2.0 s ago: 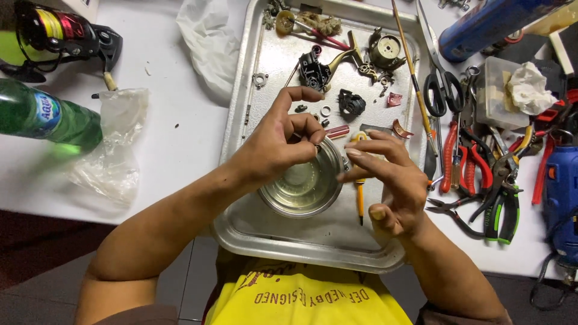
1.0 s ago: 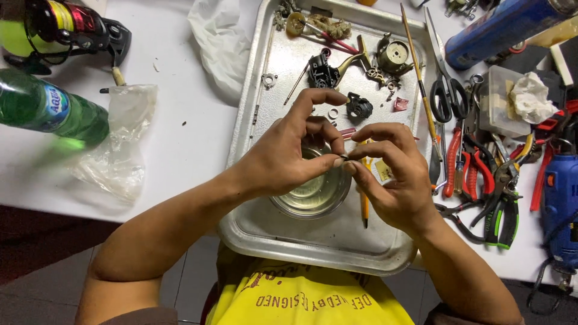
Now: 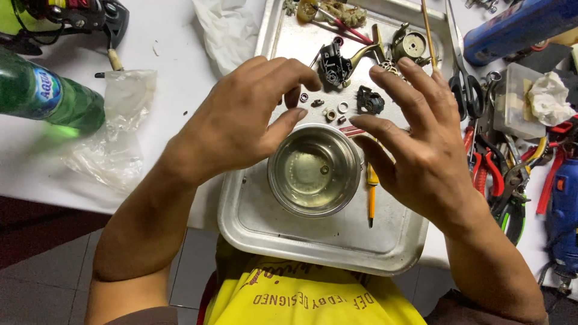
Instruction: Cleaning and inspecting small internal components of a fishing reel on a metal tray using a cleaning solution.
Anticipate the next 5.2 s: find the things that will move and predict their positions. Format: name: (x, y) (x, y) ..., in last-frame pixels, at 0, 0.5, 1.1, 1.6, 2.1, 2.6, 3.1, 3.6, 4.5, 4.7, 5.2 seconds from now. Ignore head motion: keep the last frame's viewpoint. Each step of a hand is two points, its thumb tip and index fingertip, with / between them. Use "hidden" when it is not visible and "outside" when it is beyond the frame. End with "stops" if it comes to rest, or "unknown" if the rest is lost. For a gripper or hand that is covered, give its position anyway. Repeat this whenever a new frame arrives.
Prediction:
small metal ball bearing: (324, 170) (324, 170) (325, 171) (327, 168) (318, 175) (320, 173) (322, 174) (324, 175) (342, 166) (345, 168) (343, 160)
left hand: (302, 114)/(315, 90) (297, 143)/(304, 122) (300, 138)/(305, 119) (300, 137)/(306, 118) (299, 134)/(306, 118) (299, 135)/(306, 116) (299, 135)/(304, 111) (302, 140)/(304, 110) (334, 167)/(358, 119) (339, 172)/(356, 123) (336, 164)/(355, 112)
right hand: (354, 137)/(356, 120) (363, 194)/(346, 168) (340, 206)/(332, 179) (355, 199)/(338, 164) (330, 209)/(316, 174) (332, 207)/(319, 174) (331, 182)/(334, 172) (324, 177)/(330, 173) (343, 175)/(353, 153) (344, 173)/(351, 159) (349, 174)/(357, 155)

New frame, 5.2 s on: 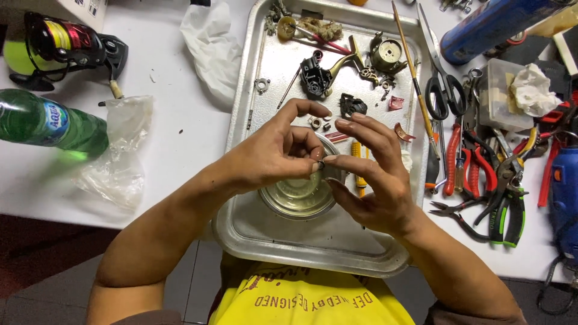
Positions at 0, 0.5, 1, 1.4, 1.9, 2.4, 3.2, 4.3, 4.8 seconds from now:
small metal ball bearing: (321, 164) (315, 163) (314, 160) (314, 152) (315, 158) (314, 157) (316, 154) (315, 149) (313, 147)
left hand: (315, 169)/(330, 119) (309, 166)/(326, 115) (310, 163)/(325, 113) (306, 155)/(318, 98) (311, 160)/(323, 111) (312, 160)/(324, 113) (313, 160)/(325, 109) (311, 150)/(319, 102) (309, 153)/(318, 99)
right hand: (329, 177)/(331, 158) (347, 190)/(339, 161) (341, 204)/(327, 152) (358, 220)/(345, 137) (377, 210)/(348, 146) (364, 206)/(330, 148) (367, 216)/(340, 138) (376, 194)/(345, 143) (363, 213)/(339, 132)

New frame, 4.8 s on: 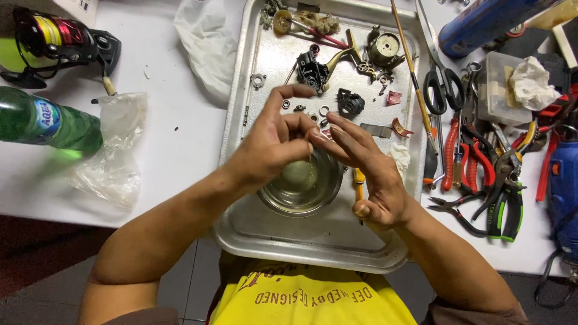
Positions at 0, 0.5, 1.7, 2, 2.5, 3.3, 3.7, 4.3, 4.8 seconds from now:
left hand: (306, 150)/(314, 96) (305, 142)/(307, 93) (315, 151)/(316, 99) (309, 142)/(308, 90) (304, 140)/(303, 88) (316, 158)/(321, 103) (312, 149)/(313, 98) (308, 140)/(304, 86) (309, 145)/(311, 90)
right hand: (360, 210)/(336, 129) (366, 208)/(341, 130) (368, 214)/(334, 130) (365, 213)/(332, 132) (358, 215)/(329, 133) (356, 213)/(335, 130) (355, 213)/(334, 134) (376, 203)/(349, 120) (353, 209)/(340, 132)

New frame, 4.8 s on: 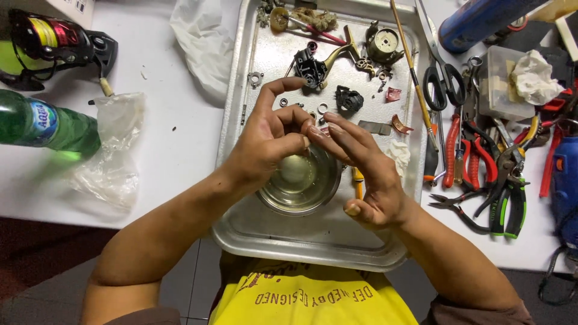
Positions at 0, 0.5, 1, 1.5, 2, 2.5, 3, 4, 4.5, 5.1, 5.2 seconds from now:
left hand: (304, 142)/(305, 86) (302, 139)/(300, 84) (305, 141)/(295, 79) (303, 138)/(291, 72) (306, 141)/(302, 82) (304, 140)/(307, 87) (298, 137)/(300, 85) (302, 143)/(308, 93) stops
right hand: (348, 206)/(334, 128) (382, 192)/(353, 124) (353, 203)/(339, 123) (357, 190)/(341, 128) (351, 210)/(336, 133) (351, 207)/(334, 127) (382, 190)/(351, 130) (364, 186)/(344, 118) (369, 190)/(341, 126) (349, 195)/(333, 128) (355, 204)/(336, 138)

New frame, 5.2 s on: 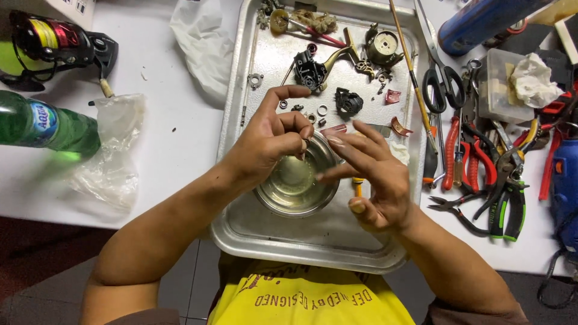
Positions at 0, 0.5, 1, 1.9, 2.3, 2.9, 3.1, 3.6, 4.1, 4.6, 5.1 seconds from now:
left hand: (301, 145)/(308, 96) (305, 150)/(314, 101) (299, 141)/(304, 93) (303, 140)/(307, 98) (300, 143)/(307, 97) (306, 153)/(313, 104) (303, 143)/(306, 97) (304, 145)/(307, 100) (309, 153)/(316, 107) (306, 146)/(309, 99) (303, 140)/(304, 94)
right hand: (355, 207)/(337, 141) (342, 198)/(330, 137) (338, 210)/(333, 130) (346, 197)/(327, 135) (350, 202)/(327, 140) (357, 206)/(326, 145) (363, 198)/(341, 131) (372, 206)/(346, 138) (356, 202)/(329, 137) (365, 197)/(343, 131) (363, 209)/(338, 127)

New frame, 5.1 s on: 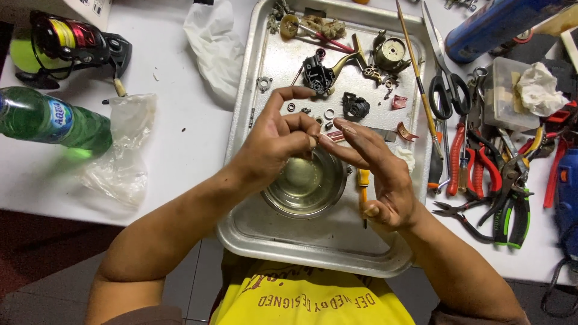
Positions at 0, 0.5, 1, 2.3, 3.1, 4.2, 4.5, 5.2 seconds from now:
left hand: (310, 143)/(312, 98) (313, 148)/(317, 103) (312, 150)/(316, 100) (308, 144)/(310, 94) (313, 147)/(313, 97) (311, 146)/(314, 96) (319, 154)/(321, 104) (310, 146)/(312, 94)
right hand: (371, 210)/(347, 131) (366, 208)/(346, 132) (373, 213)/(339, 139) (370, 211)/(341, 131) (386, 206)/(345, 140) (372, 206)/(341, 133) (363, 214)/(334, 134) (386, 203)/(351, 139)

